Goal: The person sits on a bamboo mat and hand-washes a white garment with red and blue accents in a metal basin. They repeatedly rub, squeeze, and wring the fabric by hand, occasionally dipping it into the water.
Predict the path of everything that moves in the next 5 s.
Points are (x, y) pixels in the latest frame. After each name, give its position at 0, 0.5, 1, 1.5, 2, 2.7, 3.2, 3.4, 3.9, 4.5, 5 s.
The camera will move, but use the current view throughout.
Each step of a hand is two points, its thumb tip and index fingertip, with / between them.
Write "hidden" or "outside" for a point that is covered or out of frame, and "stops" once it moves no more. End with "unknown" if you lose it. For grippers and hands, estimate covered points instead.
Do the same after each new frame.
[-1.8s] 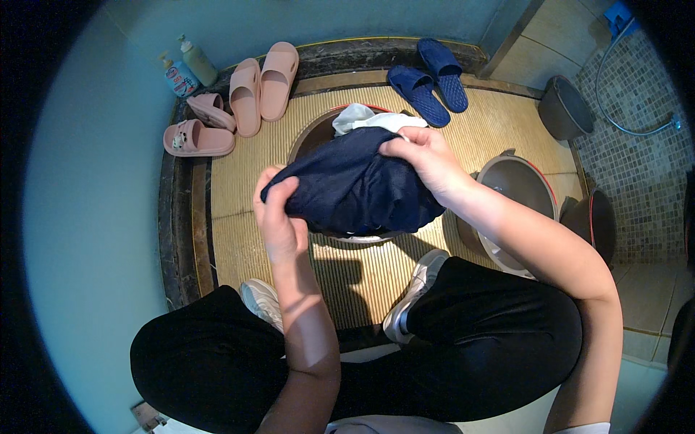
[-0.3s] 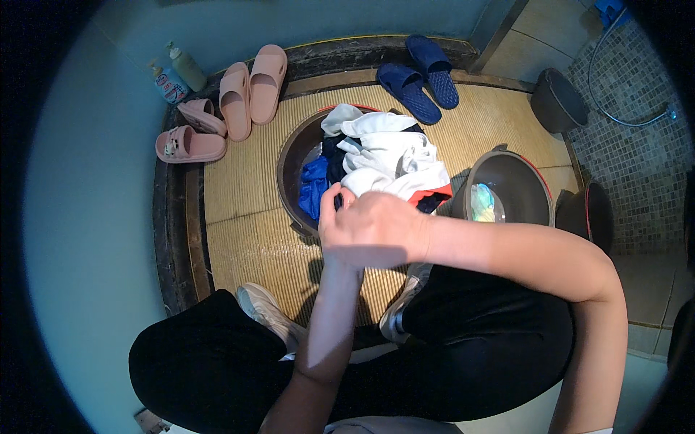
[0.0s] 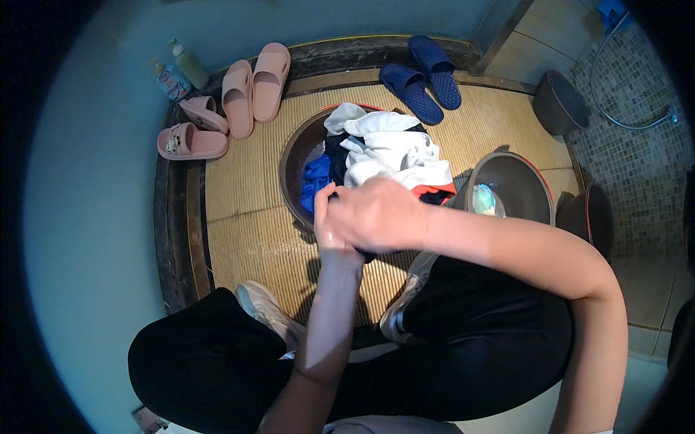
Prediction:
white and navy jacket with red trim: (389, 168) (381, 179) (379, 184) (378, 179) (349, 172) (355, 168) (349, 174) (347, 174) (368, 167) (366, 171) (351, 182)
left hand: (326, 184)/(337, 191) (345, 180)/(353, 187) (375, 211)/(356, 166) (389, 213)/(380, 190) (275, 175)/(269, 168) (350, 197)/(348, 177) (279, 172)/(292, 158) (277, 165)/(299, 152) (311, 171)/(321, 197) (283, 177)/(295, 213) (247, 197)/(270, 225)
right hand: (341, 225)/(340, 215) (355, 178)/(364, 176) (366, 149)/(360, 173) (362, 157)/(368, 179) (376, 172)/(385, 158) (371, 197)/(369, 170) (368, 173)/(373, 144) (353, 174)/(350, 143) (333, 228)/(340, 218) (332, 221)/(341, 207) (342, 212)/(353, 214)

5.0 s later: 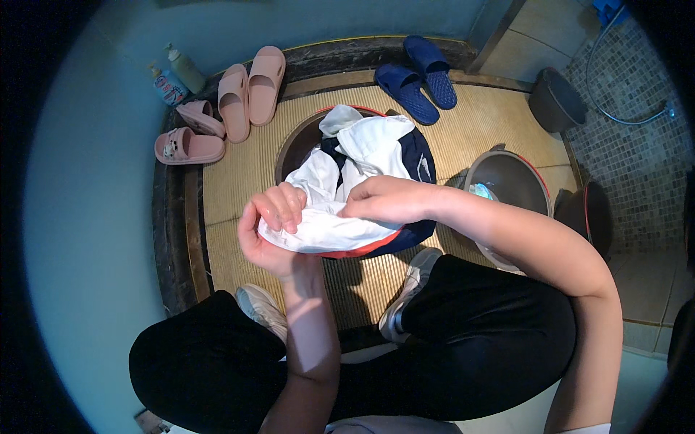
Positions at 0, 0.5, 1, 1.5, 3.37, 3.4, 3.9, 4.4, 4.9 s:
white and navy jacket with red trim: (353, 184) (359, 174) (348, 185) (346, 147) (314, 184) (314, 187) (330, 194) (369, 178) (369, 190)
left hand: (251, 199)/(274, 227) (351, 196)/(305, 139) (273, 186)/(263, 203) (363, 215)/(354, 201) (226, 193)/(248, 141) (223, 195)/(245, 143) (220, 193)/(240, 168) (285, 169)/(306, 186) (311, 174)/(334, 160)
right hand: (344, 213)/(354, 215) (354, 121)/(352, 114) (380, 233)/(399, 211) (397, 112)/(396, 98) (326, 176)/(321, 156) (326, 182)/(321, 163) (360, 209)/(346, 179) (319, 254)/(307, 241) (322, 185)/(341, 184)

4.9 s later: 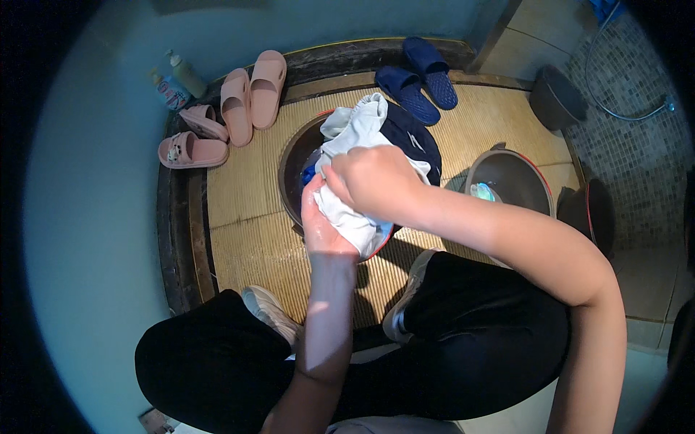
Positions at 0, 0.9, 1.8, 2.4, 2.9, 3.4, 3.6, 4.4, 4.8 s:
white and navy jacket with red trim: (369, 190) (375, 167) (376, 165) (375, 172) (368, 180) (372, 171) (372, 170) (368, 174) (353, 180)
left hand: (312, 175)/(334, 161) (319, 181)/(329, 194) (319, 191)/(337, 196) (320, 190)/(332, 205) (299, 183)/(310, 195) (301, 173)/(310, 182) (344, 188)/(336, 168) (319, 203)/(299, 172) (257, 195)/(279, 164)
right hand: (323, 186)/(341, 184) (324, 235)/(336, 230) (329, 228)/(340, 220) (323, 256)/(331, 246) (345, 201)/(350, 189) (336, 221)/(343, 210) (375, 128)/(363, 133) (406, 90)/(394, 103) (389, 126)/(377, 119)

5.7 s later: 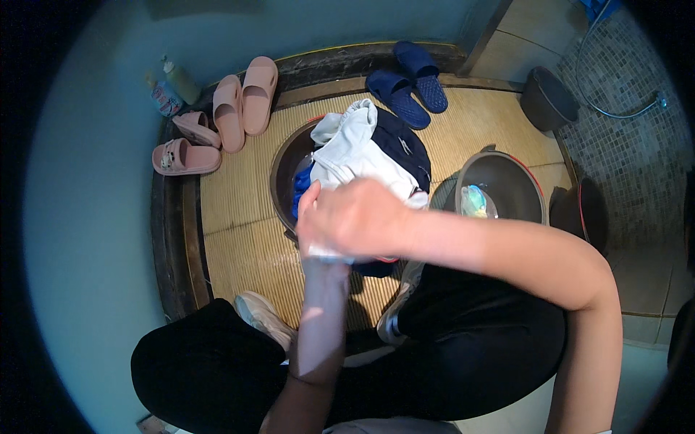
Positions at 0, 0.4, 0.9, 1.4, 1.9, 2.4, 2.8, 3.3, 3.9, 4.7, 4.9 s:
white and navy jacket with red trim: (364, 168) (365, 171) (360, 194) (366, 205) (364, 180) (371, 180) (353, 185) (349, 189) (350, 196) (361, 194) (359, 197)
left hand: (301, 193)/(322, 181) (298, 194)/(316, 179) (305, 187)/(320, 177) (310, 179)/(334, 171) (343, 204)/(332, 202) (315, 200)/(319, 186) (232, 196)/(244, 170) (235, 187)/(246, 178) (237, 190)/(249, 181) (293, 199)/(286, 186) (281, 192)/(272, 198)
right hand: (316, 229)/(318, 218) (312, 216)/(324, 208) (318, 195)/(331, 185) (321, 174)/(348, 163) (349, 229)/(355, 227) (403, 103)/(391, 115) (386, 158)/(362, 149) (380, 161)/(364, 159) (373, 170)/(362, 172) (367, 177)/(361, 143) (362, 205)/(349, 172)

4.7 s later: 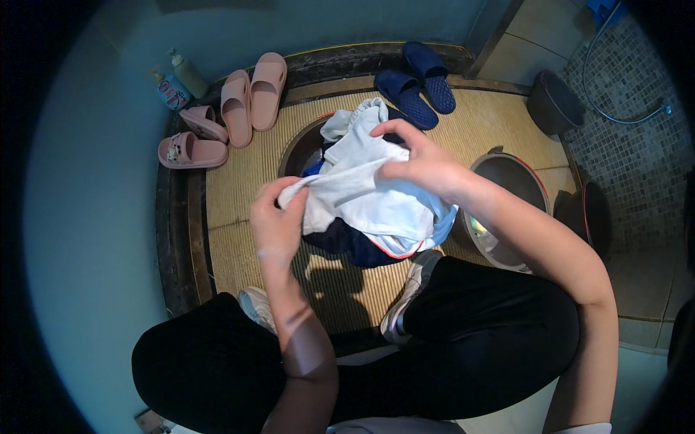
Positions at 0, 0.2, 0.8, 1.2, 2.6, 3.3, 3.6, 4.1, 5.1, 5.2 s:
white and navy jacket with red trim: (371, 190) (370, 193) (372, 190) (380, 182) (380, 172) (379, 169) (382, 176) (381, 176) (382, 174) (376, 197)
left hand: (303, 194)/(296, 181) (291, 186)/(282, 192) (299, 174)/(304, 185) (306, 174)/(326, 196) (311, 187)/(325, 192) (312, 188)/(324, 190) (312, 185)/(314, 217) (314, 186)/(327, 206) (309, 188)/(326, 214) (302, 186)/(319, 215)
right hand: (379, 174)/(373, 140) (373, 201)/(361, 168) (381, 165)/(376, 151) (313, 281)/(306, 262) (317, 230)/(328, 224) (317, 219)/(332, 213) (326, 270)/(332, 259) (341, 204)/(350, 203) (332, 219)/(340, 202) (347, 180)/(363, 182)

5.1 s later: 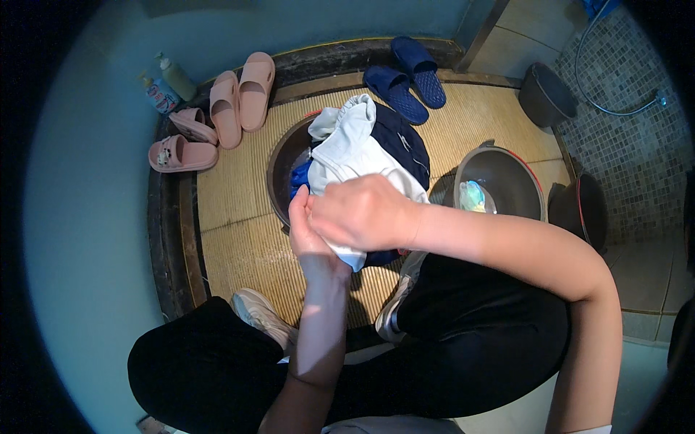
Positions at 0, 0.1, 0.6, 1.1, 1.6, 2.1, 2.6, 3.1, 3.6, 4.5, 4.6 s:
white and navy jacket with red trim: (367, 171) (362, 195) (366, 194) (330, 181) (359, 169) (348, 186) (364, 197) (357, 201) (358, 196) (338, 192) (334, 189)
left hand: (294, 189)/(312, 215) (287, 187)/(304, 216) (358, 209)/(338, 178) (227, 189)/(253, 148) (260, 177)/(273, 152) (267, 176)/(277, 158) (300, 168)/(328, 155) (297, 179)/(315, 177) (343, 199)/(333, 174) (272, 177)/(298, 160) (275, 172)/(297, 154)
right hand: (318, 219)/(325, 202) (332, 179)/(349, 181) (333, 138)/(338, 163) (359, 135)/(346, 124) (330, 247)/(276, 227) (357, 129)/(348, 134) (310, 180)/(322, 174) (314, 163)/(330, 165) (326, 175)/(332, 152) (332, 179)/(314, 166) (340, 153)/(318, 139)

